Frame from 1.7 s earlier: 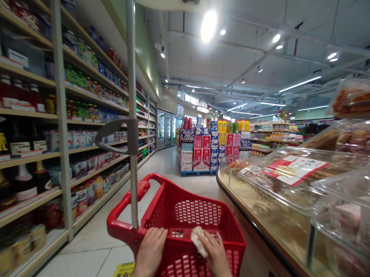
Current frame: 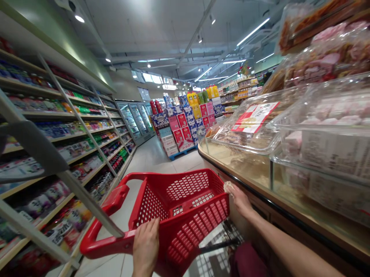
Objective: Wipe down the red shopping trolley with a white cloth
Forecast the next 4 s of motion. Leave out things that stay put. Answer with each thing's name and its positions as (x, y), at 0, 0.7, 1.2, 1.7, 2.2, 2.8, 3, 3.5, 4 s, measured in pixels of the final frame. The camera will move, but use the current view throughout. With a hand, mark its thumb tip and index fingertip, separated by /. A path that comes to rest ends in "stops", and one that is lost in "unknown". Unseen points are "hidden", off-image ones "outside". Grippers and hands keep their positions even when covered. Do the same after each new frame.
red shopping trolley: (172, 215) (170, 215) (169, 216) (172, 222) (178, 219) (166, 255) (169, 263) outside (156, 250)
white cloth: (228, 187) (212, 187) (216, 197) (222, 194) (209, 200) outside outside (117, 269) (120, 200)
left hand: (153, 230)/(159, 220) (152, 233)/(158, 222) (152, 233)/(158, 222) (152, 237)/(158, 225) (101, 268)/(95, 251) outside outside outside outside/(145, 258)
right hand: (226, 198)/(216, 192) (219, 192)/(212, 184) (221, 198)/(215, 196) (223, 200)/(214, 195) (215, 205)/(205, 198) (62, 231)/(14, 229) outside (137, 260)/outside (155, 214)/(126, 223)

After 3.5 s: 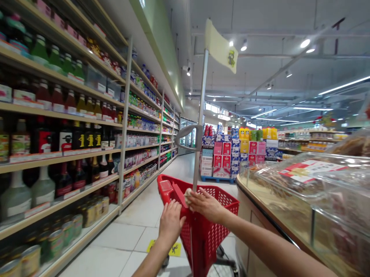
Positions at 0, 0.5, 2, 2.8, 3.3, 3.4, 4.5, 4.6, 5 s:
red shopping trolley: (199, 219) (199, 208) (198, 203) (205, 211) (206, 211) (208, 211) (223, 213) (225, 212) (219, 210)
white cloth: (189, 195) (198, 168) hidden (217, 197) (236, 198) (220, 199) (216, 193) (219, 188) (212, 195)
left hand: (182, 216)/(183, 207) (190, 215)/(193, 208) (223, 218)/(231, 208) (192, 209)/(198, 195) (192, 214)/(199, 197) (194, 214)/(201, 197) (207, 195)/(205, 186) (218, 195)/(214, 186) (212, 197)/(208, 192)
right hand: (196, 199)/(184, 194) (209, 185)/(198, 179) (240, 214)/(233, 209) (225, 200)/(219, 196) (230, 200)/(228, 198) (220, 201)/(218, 197) (215, 197)/(215, 191) (215, 200)/(217, 187) (222, 206)/(223, 189)

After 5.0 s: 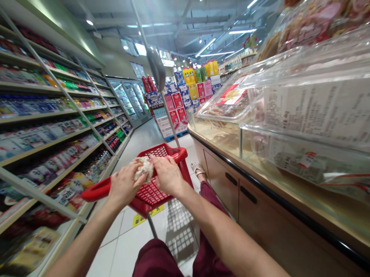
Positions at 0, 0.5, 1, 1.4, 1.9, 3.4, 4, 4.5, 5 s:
red shopping trolley: (155, 181) (141, 187) (132, 193) (132, 196) (132, 197) (128, 198) (133, 193) (136, 193) (139, 194)
white cloth: (144, 168) (138, 168) (125, 173) (116, 178) (83, 192) (144, 167) (121, 183) (154, 168) (169, 162)
left hand: (142, 172)/(140, 166) (139, 172)/(140, 167) (126, 181)/(130, 174) (115, 190)/(120, 179) (92, 192)/(98, 182) (146, 174)/(146, 163) (130, 196)/(122, 177) (133, 195)/(123, 177) (133, 193)/(124, 178)
right hand: (156, 176)/(152, 155) (162, 164)/(157, 152) (160, 169)/(157, 158) (158, 173)/(156, 161) (159, 175)/(155, 164) (159, 169)/(157, 154) (131, 183)/(125, 179) (153, 164)/(153, 164) (164, 159)/(164, 164)

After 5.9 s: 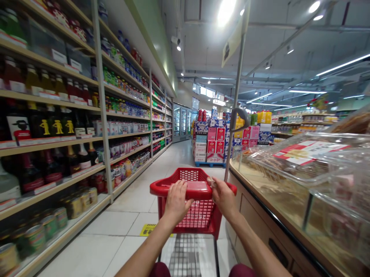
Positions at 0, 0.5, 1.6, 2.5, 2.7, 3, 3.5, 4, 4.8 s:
white cloth: (210, 182) (191, 190) (224, 184) (204, 180) (200, 181) (192, 183) (206, 181) (197, 183) (174, 184)
left hand: (190, 199)/(188, 184) (189, 200)/(188, 184) (191, 199)/(190, 184) (182, 195)/(178, 185) (183, 196)/(179, 185) (185, 196)/(182, 186) (186, 197)/(183, 185) (197, 189)/(197, 176) (172, 185)/(177, 181)
right hand: (219, 188)/(215, 178) (193, 189)/(192, 183) (222, 188)/(217, 184) (205, 188)/(199, 182) (200, 188)/(195, 182) (198, 189)/(192, 182) (205, 184)/(201, 176) (201, 182)/(202, 169) (206, 191)/(206, 177)

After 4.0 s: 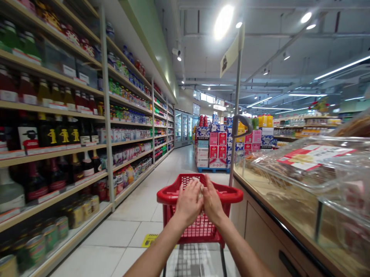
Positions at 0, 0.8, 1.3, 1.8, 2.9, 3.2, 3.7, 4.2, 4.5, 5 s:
red shopping trolley: (198, 209) (196, 209) (196, 209) (197, 209) (198, 204) (201, 196) (198, 190) (198, 189) (197, 193) (195, 199)
white cloth: (201, 190) (177, 192) (177, 189) (177, 191) (180, 191) (206, 188) (216, 192) (204, 194) (224, 193) (200, 199)
left hand: (201, 196)/(200, 183) (175, 193)/(180, 188) (177, 195)/(183, 191) (181, 193)/(184, 189) (181, 190)/(183, 191) (208, 199)/(211, 196) (211, 198)/(216, 195) (202, 190)/(205, 190) (221, 198)/(225, 194) (198, 198)/(201, 195)
right hand: (204, 189)/(205, 175) (209, 198)/(210, 184) (208, 200)/(208, 186) (209, 199)/(209, 185) (216, 198)/(215, 183) (216, 189)/(210, 186) (219, 188)/(212, 190) (226, 186)/(220, 184) (240, 178)/(235, 181) (242, 176)/(238, 180)

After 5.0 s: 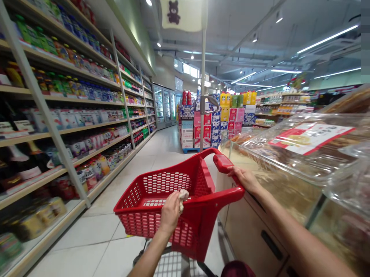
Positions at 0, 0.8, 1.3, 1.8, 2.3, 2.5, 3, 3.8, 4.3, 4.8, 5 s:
red shopping trolley: (176, 200) (177, 199) (180, 199) (181, 196) stops
white cloth: (183, 198) (242, 176) (235, 180) (229, 183) (238, 176) (219, 185) (228, 181) (241, 171) (228, 185) (224, 195) (221, 206)
left hand: (180, 198)/(184, 192) (184, 204)/(181, 195) (189, 202)/(187, 198) (193, 200)/(191, 200) (193, 199)/(192, 199) (193, 198)/(192, 199) (192, 200)/(191, 200) (191, 200)/(192, 194) (189, 201)/(192, 195) stops
right hand: (232, 167)/(226, 170) (241, 183)/(238, 169) (233, 184)/(227, 173) (229, 187)/(227, 176) (241, 182)/(232, 174) (231, 185)/(222, 177) (225, 189)/(225, 175) (240, 183)/(232, 173) (237, 200)/(228, 189) (231, 209)/(222, 199) (230, 216)/(220, 206)

